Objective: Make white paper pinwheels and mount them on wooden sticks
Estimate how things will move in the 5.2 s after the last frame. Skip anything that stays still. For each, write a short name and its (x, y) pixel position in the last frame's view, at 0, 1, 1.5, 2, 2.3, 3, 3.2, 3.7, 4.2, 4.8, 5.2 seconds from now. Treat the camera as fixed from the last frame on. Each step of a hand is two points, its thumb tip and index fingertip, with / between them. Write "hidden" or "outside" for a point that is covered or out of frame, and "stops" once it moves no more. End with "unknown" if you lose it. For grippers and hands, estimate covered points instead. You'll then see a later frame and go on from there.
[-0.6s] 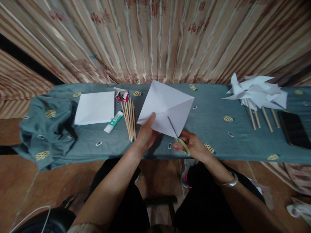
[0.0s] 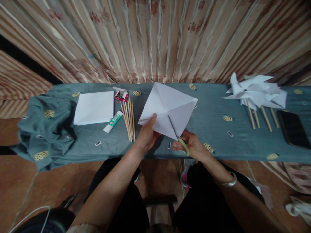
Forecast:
creased white paper square: (166, 111) (165, 111) (155, 105) (181, 134) (188, 120) (166, 106) stops
green-handled scissors: (178, 138) (178, 138) (203, 133) (205, 123) (217, 116) (200, 122) (192, 138) (188, 147) stops
left hand: (158, 113)/(159, 114) (156, 113)/(159, 115) (146, 108)/(147, 104) (174, 129)/(172, 127) (167, 116)/(178, 120) (158, 109)/(157, 106) (153, 109)/(152, 105) (154, 110)/(155, 107) (154, 110)/(153, 105) (156, 110)/(157, 108) (156, 110)/(155, 106)
right hand: (169, 146)/(172, 140) (169, 146)/(169, 140) (197, 137)/(191, 134) (193, 130)/(194, 122) (201, 118)/(205, 120) (193, 123)/(186, 123) (191, 144)/(180, 142) (186, 156)/(178, 152) (185, 155)/(178, 152) (184, 153)/(178, 151) (183, 156)/(180, 151)

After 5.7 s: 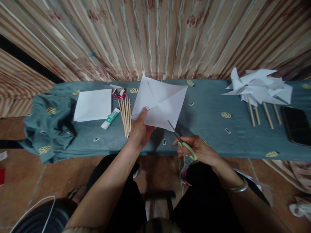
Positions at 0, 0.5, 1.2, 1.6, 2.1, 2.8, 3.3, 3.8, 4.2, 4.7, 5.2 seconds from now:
creased white paper square: (159, 104) (158, 106) (163, 108) (164, 108) (166, 110) (168, 111) (169, 112) (170, 112) (169, 112) (170, 111) (167, 111)
left hand: (148, 106)/(149, 104) (157, 111)/(151, 103) (167, 123)/(160, 112) (168, 123)/(160, 111) (169, 125)/(163, 117) (171, 127)/(165, 120) (172, 128)/(167, 121) (172, 128)/(167, 120) (173, 128)/(167, 120) (173, 128)/(167, 120) (169, 125)/(163, 114)

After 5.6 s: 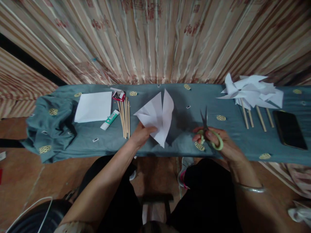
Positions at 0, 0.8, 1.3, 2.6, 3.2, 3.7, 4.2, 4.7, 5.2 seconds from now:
creased white paper square: (160, 117) (179, 121) (166, 119) (158, 108) (157, 107) (157, 107) (159, 109) (159, 108) (162, 110)
green-handled scissors: (207, 131) (205, 121) (194, 124) (177, 142) stops
left hand: (159, 130)/(159, 120) (153, 115)/(164, 120) (160, 116)/(164, 115) (156, 107)/(158, 104) (153, 107)/(156, 104) (152, 108)/(153, 103) (155, 110)/(159, 107) (155, 110)/(157, 107) (158, 112)/(161, 110)
right hand: (204, 132)/(195, 134) (193, 122)/(196, 122) (188, 123)/(184, 126) (175, 146)/(166, 147) (172, 147)/(166, 146) (168, 149)/(166, 146) stops

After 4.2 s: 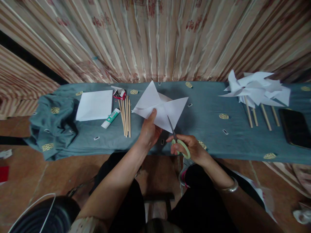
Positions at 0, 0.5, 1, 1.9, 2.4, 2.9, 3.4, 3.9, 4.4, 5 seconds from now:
creased white paper square: (160, 107) (160, 106) (162, 108) (164, 111) (164, 110) (164, 111) (162, 111) (159, 109) (166, 129) (166, 129)
green-handled scissors: (176, 139) (176, 139) (177, 138) (178, 138) (178, 137) (178, 137) (176, 141) (201, 144) (198, 125) (195, 121)
left hand: (156, 109)/(159, 105) (156, 108)/(158, 105) (158, 110)/(161, 108) (161, 112)/(163, 111) (161, 113)/(163, 110) (162, 113)/(164, 112) (159, 112)/(162, 112) (153, 114)/(155, 112) (153, 126)/(152, 119) (154, 133)/(158, 123)
right hand: (170, 147)/(168, 144) (168, 147)/(168, 144) (169, 147)/(168, 143) (169, 143)/(168, 143) (168, 143)/(166, 143) (168, 142)/(167, 144) (170, 144)/(168, 148) (191, 147)/(192, 147) (198, 130)/(203, 124) (197, 124)/(200, 115)

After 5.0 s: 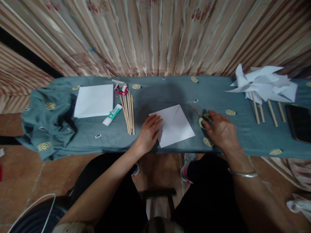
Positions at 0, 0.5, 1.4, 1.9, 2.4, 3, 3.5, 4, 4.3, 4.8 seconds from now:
green and white glue stick: (113, 115) (113, 115) (112, 115) (128, 116) (177, 127) (182, 117) (175, 119) stops
left hand: (159, 130)/(164, 120) (164, 134)/(167, 125) (110, 121)/(109, 116) (125, 125)/(128, 122) (171, 140)/(172, 136) (165, 137)/(171, 133) (165, 138)/(170, 136) (167, 136)/(172, 131) (167, 134)/(173, 128) (167, 135)/(172, 130)
right hand: (204, 120)/(207, 111) (184, 125)/(181, 119) (158, 118)/(157, 115) (150, 127)/(149, 120) (177, 122)/(175, 122) (180, 116)/(184, 107) (172, 120)/(175, 109) (170, 124)/(172, 119) stops

